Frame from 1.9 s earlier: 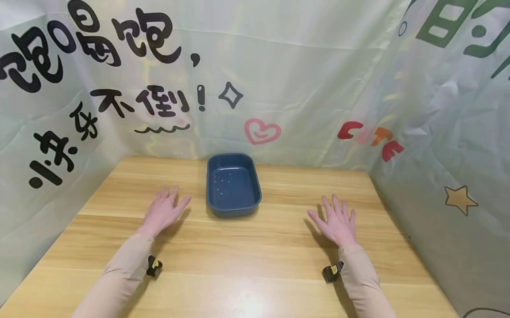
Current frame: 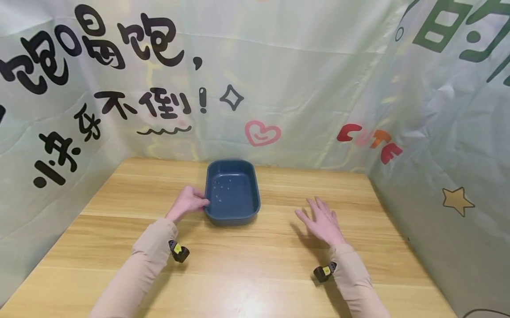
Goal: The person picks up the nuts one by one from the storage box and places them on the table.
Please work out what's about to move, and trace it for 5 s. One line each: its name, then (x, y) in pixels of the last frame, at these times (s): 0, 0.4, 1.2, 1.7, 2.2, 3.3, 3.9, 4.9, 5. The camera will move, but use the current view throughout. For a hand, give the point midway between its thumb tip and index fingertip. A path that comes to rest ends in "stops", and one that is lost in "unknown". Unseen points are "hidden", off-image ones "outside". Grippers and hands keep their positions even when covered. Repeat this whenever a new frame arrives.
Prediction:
blue plastic storage box: (232, 192) (230, 201) (229, 212) stops
small metal nut: (220, 200) (220, 200) (220, 200) (220, 200) (220, 200) hidden hidden (212, 222) (213, 221)
left hand: (211, 204) (208, 214) (204, 223) stops
right hand: (308, 204) (302, 201) (269, 178) (244, 188) (228, 212) (218, 221) stops

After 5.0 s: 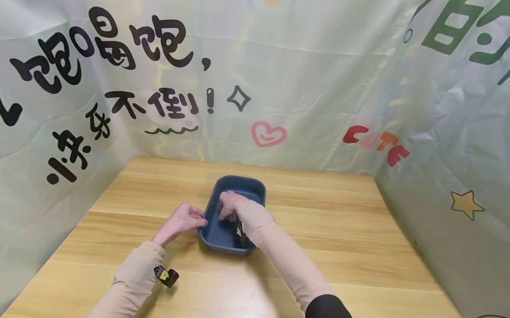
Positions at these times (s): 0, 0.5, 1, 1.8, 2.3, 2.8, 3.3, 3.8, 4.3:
small metal nut: (221, 219) (225, 212) (230, 208) (240, 204) (249, 199) (260, 195) (269, 196) (275, 202) (278, 210)
right hand: (225, 218) (230, 213) (234, 208) (245, 203) (254, 199) (265, 195) (276, 196) (281, 201) (281, 210)

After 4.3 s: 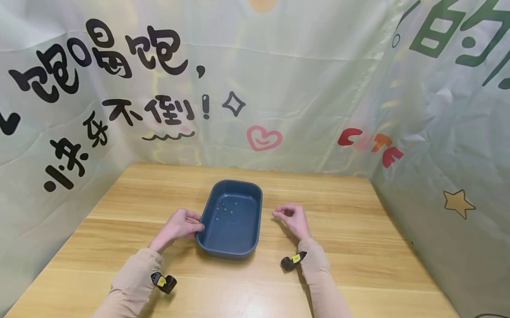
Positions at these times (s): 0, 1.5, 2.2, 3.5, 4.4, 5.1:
right hand: (278, 214) (277, 220) (288, 204) (261, 188) (240, 199) (236, 210)

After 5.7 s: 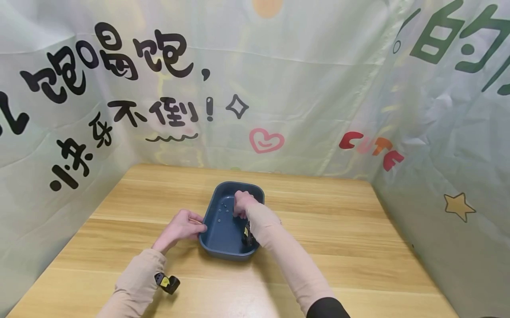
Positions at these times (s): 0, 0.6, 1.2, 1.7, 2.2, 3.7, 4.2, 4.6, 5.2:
small metal nut: hidden hidden (234, 214) (232, 213) (230, 212) (228, 207) (232, 205) (237, 204) (251, 205)
right hand: (239, 215) (239, 215) (240, 214) (238, 213) (234, 213) (231, 208) (237, 205) (243, 205) (256, 205)

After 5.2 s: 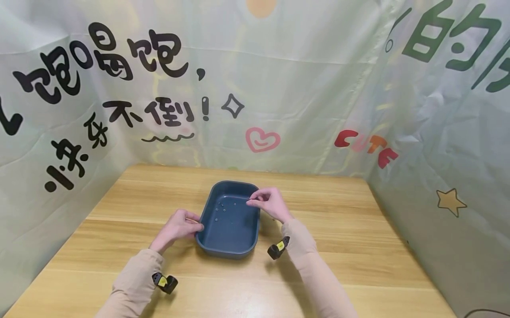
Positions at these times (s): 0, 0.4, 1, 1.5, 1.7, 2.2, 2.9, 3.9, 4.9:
small metal nut: (247, 203) (258, 206) (274, 211) (277, 215) (278, 217) (277, 220) (278, 220) hidden (278, 220)
right hand: (252, 203) (263, 205) (280, 212) (282, 215) (282, 217) (280, 221) (280, 221) (282, 217) (274, 201)

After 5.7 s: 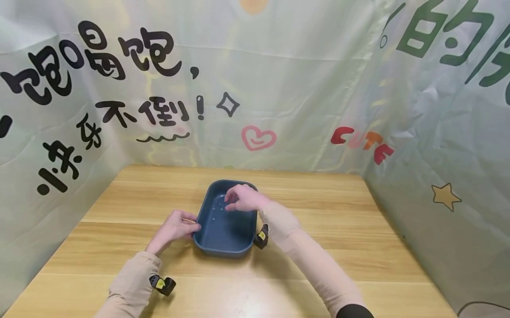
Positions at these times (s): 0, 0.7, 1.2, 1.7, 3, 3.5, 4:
right hand: (229, 207) (219, 218) (217, 218) (218, 220) (217, 219) stops

